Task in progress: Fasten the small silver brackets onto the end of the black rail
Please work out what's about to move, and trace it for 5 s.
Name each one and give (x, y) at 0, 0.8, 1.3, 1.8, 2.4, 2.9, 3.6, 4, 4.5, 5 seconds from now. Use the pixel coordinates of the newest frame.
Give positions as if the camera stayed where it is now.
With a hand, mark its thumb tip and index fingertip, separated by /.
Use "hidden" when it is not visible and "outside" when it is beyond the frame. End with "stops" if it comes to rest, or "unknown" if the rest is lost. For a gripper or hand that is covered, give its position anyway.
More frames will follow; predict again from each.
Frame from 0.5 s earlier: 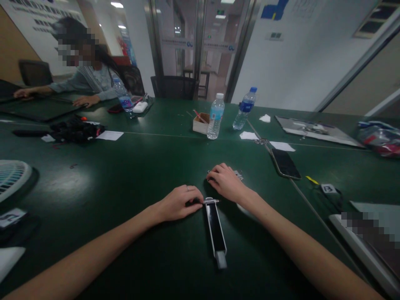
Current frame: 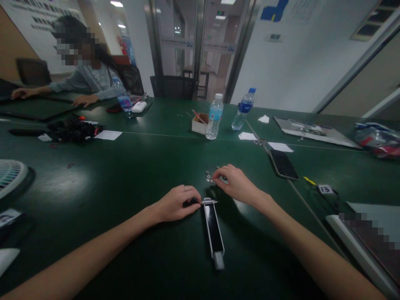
right hand: (215, 180)/(213, 182) (205, 199)/(202, 198) (222, 203)/(218, 204) (220, 201)/(218, 205) (220, 188)/(217, 190) (211, 182)/(208, 180) (214, 181)/(212, 180) (211, 187)/(212, 189) (201, 197)/(199, 197) (220, 201)/(219, 200)

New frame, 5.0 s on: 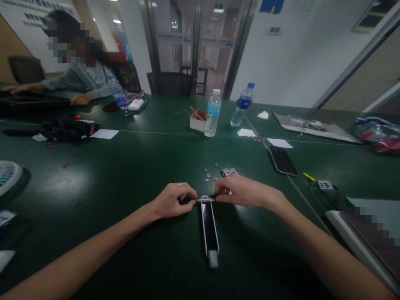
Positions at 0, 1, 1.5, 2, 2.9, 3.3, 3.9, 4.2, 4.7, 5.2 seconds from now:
small silver nut: (207, 179) (207, 179) (207, 179) (207, 179) (207, 178) (198, 191) (198, 193) (198, 193) (197, 198) hidden
right hand: (218, 199)/(218, 197) (220, 200)/(220, 204) (217, 201)/(218, 205) (218, 196)/(218, 198) (209, 179)/(209, 179) (199, 190)/(198, 194) (199, 193)/(198, 196) (200, 192)/(199, 195) (220, 204)/(218, 206) (220, 204)/(221, 207)

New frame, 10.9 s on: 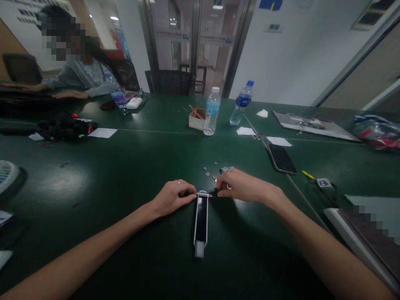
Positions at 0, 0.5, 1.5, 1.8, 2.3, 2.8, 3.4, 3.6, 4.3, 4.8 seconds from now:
small silver nut: (217, 181) (217, 181) (215, 180) (216, 180) (199, 188) (195, 191) (196, 191) (196, 191) (189, 194) hidden
left hand: (194, 197)/(196, 194) (193, 197)/(195, 194) (193, 198)/(195, 195) (192, 199)/(195, 193) (193, 195)/(195, 190) (194, 194)/(195, 190) (193, 196)/(196, 190) (192, 195)/(194, 191) (187, 199)/(188, 194) (190, 200)/(191, 195)
right hand: (220, 196)/(220, 194) (225, 186)/(225, 185) (218, 181)/(218, 182) (219, 184)/(218, 183) (200, 190)/(199, 191) (195, 192)/(196, 189) (196, 193)/(199, 187) (199, 190)/(200, 184) (215, 198)/(214, 199) (214, 198)/(213, 200)

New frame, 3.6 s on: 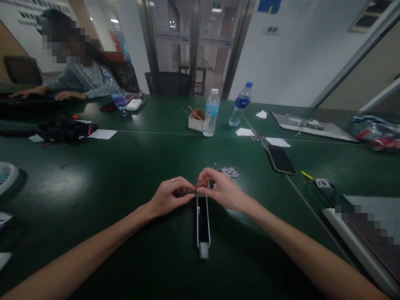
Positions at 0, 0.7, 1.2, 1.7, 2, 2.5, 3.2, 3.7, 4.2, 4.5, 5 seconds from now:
right hand: (199, 190)/(200, 184) (215, 199)/(214, 200) (214, 199)/(213, 200) (214, 198)/(214, 201) (214, 199)/(214, 202) (215, 199)/(215, 202) (215, 199)/(215, 201) (215, 199)/(215, 201) (216, 198)/(216, 200) (222, 190)/(221, 190) (231, 189)/(232, 189)

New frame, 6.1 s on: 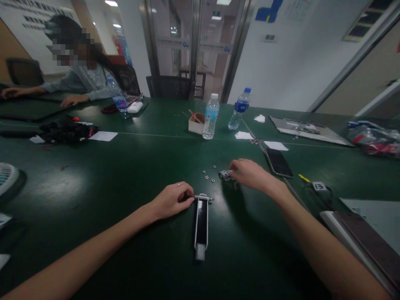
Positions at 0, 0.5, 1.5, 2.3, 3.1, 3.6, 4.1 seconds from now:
small silver bracket: (231, 174) (235, 174) (223, 197) (219, 203) (215, 200) stops
right hand: (230, 174)/(230, 173) (239, 170)/(235, 170) (225, 199)/(219, 201) (219, 200)/(216, 201) (215, 202)/(210, 199) (224, 174)/(224, 172) (224, 175)/(225, 175)

